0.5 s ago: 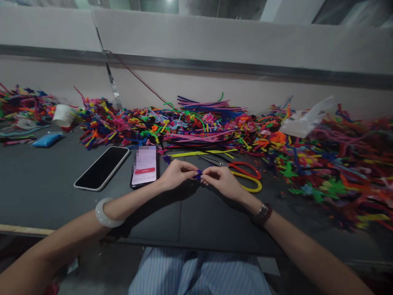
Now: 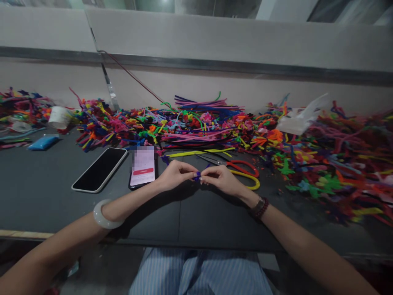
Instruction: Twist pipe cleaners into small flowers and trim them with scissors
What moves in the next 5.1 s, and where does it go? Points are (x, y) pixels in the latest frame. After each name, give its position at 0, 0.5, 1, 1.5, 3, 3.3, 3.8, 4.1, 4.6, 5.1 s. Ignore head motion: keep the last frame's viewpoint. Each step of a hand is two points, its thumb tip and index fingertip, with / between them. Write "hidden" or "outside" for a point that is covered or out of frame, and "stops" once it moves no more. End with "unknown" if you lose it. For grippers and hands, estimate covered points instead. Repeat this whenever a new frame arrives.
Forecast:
small purple pipe cleaner flower: (198, 176) (197, 167) (197, 166) (197, 166) (197, 166) (196, 167) (198, 174) (198, 170) stops
left hand: (198, 175)/(201, 175) (197, 169)/(196, 166) (194, 168)/(197, 165) (193, 168)/(199, 165) (192, 168)/(198, 166) (192, 168)/(197, 167) (196, 175)/(199, 174) (198, 171)/(200, 167) (198, 169)/(198, 165) (198, 170)/(198, 170)
right hand: (201, 178)/(199, 181) (200, 172)/(199, 173) (202, 171)/(198, 172) (201, 171)/(197, 174) (200, 171)/(197, 174) (200, 171)/(196, 173) (202, 176)/(200, 180) (201, 173)/(200, 176) (201, 170)/(200, 172) (199, 172)/(199, 175)

